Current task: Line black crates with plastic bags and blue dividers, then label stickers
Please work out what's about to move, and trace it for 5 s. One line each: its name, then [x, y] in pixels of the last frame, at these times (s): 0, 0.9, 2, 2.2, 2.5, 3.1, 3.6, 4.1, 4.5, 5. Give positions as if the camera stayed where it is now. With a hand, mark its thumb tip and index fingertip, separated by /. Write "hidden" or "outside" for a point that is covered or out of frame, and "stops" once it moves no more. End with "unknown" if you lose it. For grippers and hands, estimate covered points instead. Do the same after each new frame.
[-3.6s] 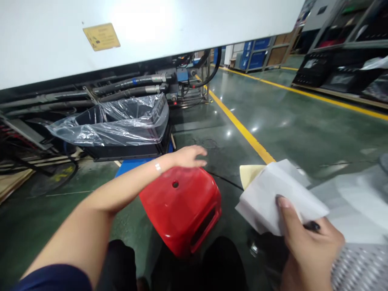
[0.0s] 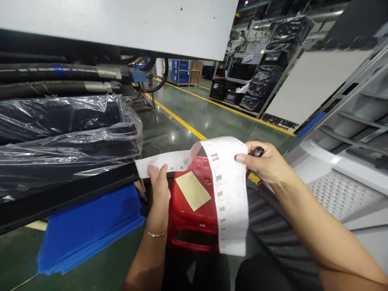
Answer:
long white label strip: [221, 166] [259, 144] [304, 170] [284, 197] [244, 134] [236, 187] [233, 202] [232, 207] [227, 206] [220, 196]
yellow sheet of round black stickers: [193, 191] [193, 191] [193, 191] [193, 191] [193, 191] [193, 191] [202, 189] [196, 175] [181, 174] [171, 177]
black pen: [258, 152] hidden hidden [347, 1] [299, 59] [262, 197] [257, 215] [255, 218] [255, 218] [238, 175]
left hand: [166, 164]/[156, 159] [272, 22]/outside [314, 154]/[266, 107] [304, 163]/[272, 122] [243, 143]/[243, 135] [213, 148]/[214, 143] [187, 186]/[177, 183] [175, 169]/[171, 170] [163, 165]/[164, 160] [155, 170]/[158, 166]
right hand: [234, 159]/[241, 160] [321, 30]/[318, 42] outside [306, 34]/[291, 38] [259, 69]/[264, 61] [249, 199]/[244, 202] [242, 210]/[252, 223] [240, 219]/[241, 224] [240, 223]/[248, 230] [225, 172]/[225, 183]

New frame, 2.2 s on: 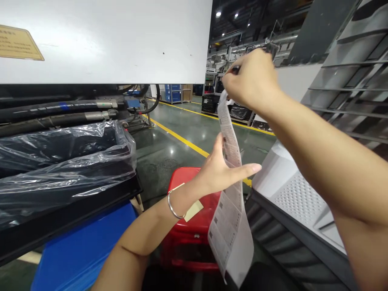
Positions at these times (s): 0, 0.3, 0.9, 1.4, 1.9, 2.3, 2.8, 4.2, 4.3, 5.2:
long white label strip: [232, 190] [213, 145] [219, 192] [220, 208] [220, 212] [215, 212] [206, 201] [218, 210] stops
yellow sheet of round black stickers: [193, 210] [193, 210] [193, 210] [186, 198] [174, 182] [164, 183] [158, 188] [189, 184] [187, 183] [176, 181]
black pen: [235, 71] [228, 95] [243, 199] [243, 218] [243, 221] [241, 220] [220, 181] [190, 210] stops
left hand: [246, 164]/[226, 135] [215, 152]/[214, 146] [197, 159]/[198, 154] [178, 196]/[169, 195] [165, 180]/[161, 183] [154, 179]/[155, 174] [147, 184]/[150, 180] [187, 188]/[187, 188] [185, 187]/[184, 188] [177, 185]/[176, 184]
right hand: [228, 82]/[224, 82] [209, 101]/[215, 94] [228, 201]/[227, 205] [227, 213]/[238, 225] [225, 222]/[229, 228] [225, 226]/[235, 232] [207, 179]/[210, 190] [230, 208]/[233, 211] [237, 214]/[239, 216] [232, 221]/[234, 227]

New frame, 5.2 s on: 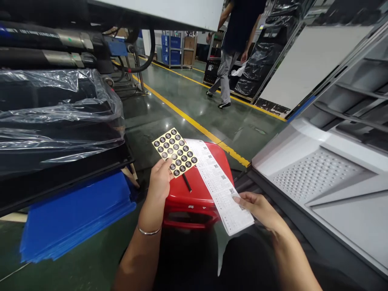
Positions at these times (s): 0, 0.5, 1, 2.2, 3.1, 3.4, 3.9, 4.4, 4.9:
yellow sheet of round black stickers: [175, 152] [184, 157] [188, 151] [201, 165] [207, 172] [208, 172] [206, 172] [205, 172] [202, 173]
round black sticker: hidden hidden hidden hidden [228, 204] [217, 201] [215, 204] [217, 204] [216, 219]
left hand: [175, 158]/[173, 156] [182, 161]/[182, 160] [190, 162]/[190, 162] [206, 177]/[201, 168] [209, 173]/[209, 171] [209, 172]/[209, 169] [207, 172]/[207, 170] [206, 172]/[207, 169] [206, 175]/[203, 168]
right hand: [234, 199]/[234, 202] [220, 175]/[217, 171] [198, 162]/[199, 163] [211, 181]/[206, 178] [232, 202]/[233, 205] [219, 202]/[220, 204] [215, 203]/[217, 204] [216, 202]/[211, 192] [214, 183]/[210, 179]

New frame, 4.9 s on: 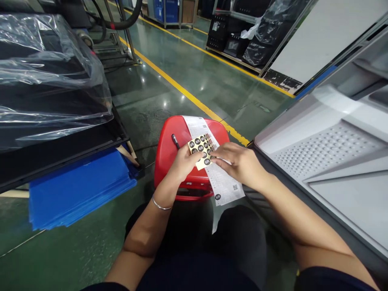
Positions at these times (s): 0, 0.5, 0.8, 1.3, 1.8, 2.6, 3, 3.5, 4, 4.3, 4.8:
yellow sheet of round black stickers: [201, 150] [204, 141] [183, 137] [188, 137] [196, 141] [192, 135] [175, 132] [181, 135] [188, 136] [188, 129] [186, 133]
left hand: [207, 153]/[203, 146] [205, 152]/[202, 143] [187, 141]/[184, 136] [191, 143]/[188, 137] [193, 142]/[191, 141] [191, 143]/[190, 139] [172, 136]/[171, 133] [179, 138]/[178, 136] [179, 140]/[179, 135] [188, 140]/[187, 140] [187, 141]/[187, 144]
right hand: [215, 161]/[210, 157] [209, 159]/[208, 163] [215, 180]/[215, 183] [212, 181]/[213, 178] [211, 159]/[210, 160] [196, 150]/[197, 151] [202, 163]/[206, 165] [205, 160]/[207, 156] [213, 121]/[204, 130] [205, 136]/[208, 142] [203, 162]/[209, 161]

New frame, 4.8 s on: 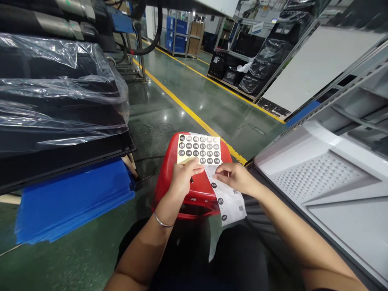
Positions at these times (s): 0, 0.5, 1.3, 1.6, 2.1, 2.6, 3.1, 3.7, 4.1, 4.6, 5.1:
long white label strip: [221, 184] [221, 184] [221, 184] [221, 184] [217, 174] [214, 173] stops
yellow sheet of round black stickers: [199, 150] [201, 146] [180, 144] [177, 143] [176, 142] [192, 150] [192, 149] [172, 141] [174, 141] [184, 145] [184, 147]
round black sticker: hidden [205, 158] [213, 164] [208, 168] [205, 167] [214, 187] stops
left hand: [200, 157]/[198, 159] [202, 157]/[199, 153] [186, 148]/[180, 146] [182, 146]/[174, 143] [181, 145]/[175, 144] [195, 150]/[193, 149] [204, 156]/[201, 150] [180, 146]/[178, 146] [181, 145]/[180, 147] [191, 148]/[190, 150] [200, 154]/[196, 150]
right hand: [212, 177]/[216, 177] [209, 163]/[206, 155] [212, 163]/[214, 165] [207, 169]/[209, 170] [204, 166]/[207, 164] [218, 167]/[218, 168] [207, 160]/[206, 157] [207, 170]/[210, 171] [206, 170]/[207, 170] [209, 164]/[214, 164] [203, 160]/[201, 156]

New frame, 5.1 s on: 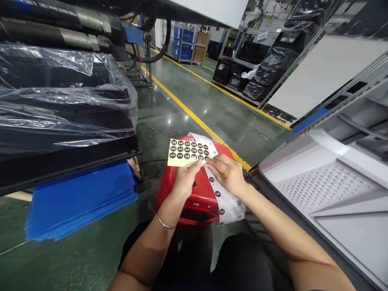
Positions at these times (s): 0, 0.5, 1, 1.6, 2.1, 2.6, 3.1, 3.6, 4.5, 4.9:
long white label strip: [218, 183] [218, 183] [218, 183] [213, 166] [219, 182] stops
yellow sheet of round black stickers: [189, 153] [172, 146] [167, 145] [175, 147] [192, 154] [189, 154] [189, 153] [173, 150] [199, 153] [199, 150]
round black sticker: [207, 159] [208, 159] [206, 166] [213, 186] [217, 192] stops
round black sticker: hidden hidden hidden hidden [212, 161] [208, 162] [207, 163] [212, 174] [210, 178] [210, 178]
left hand: [204, 160]/[201, 156] [183, 150]/[182, 150] [176, 147]/[176, 146] [184, 149]/[184, 150] [209, 161]/[206, 154] [205, 160]/[200, 154] [204, 160]/[198, 152] [188, 152]/[181, 146] [193, 154]/[196, 149] [194, 157]/[200, 146]
right hand: [208, 166]/[205, 162] [207, 158]/[210, 161] [205, 165]/[204, 165] [217, 203]/[211, 185] [213, 162]/[209, 157] [209, 162]/[207, 163] [210, 164]/[210, 165] [211, 175]/[212, 177] [213, 163]/[215, 169] [214, 160]/[214, 167]

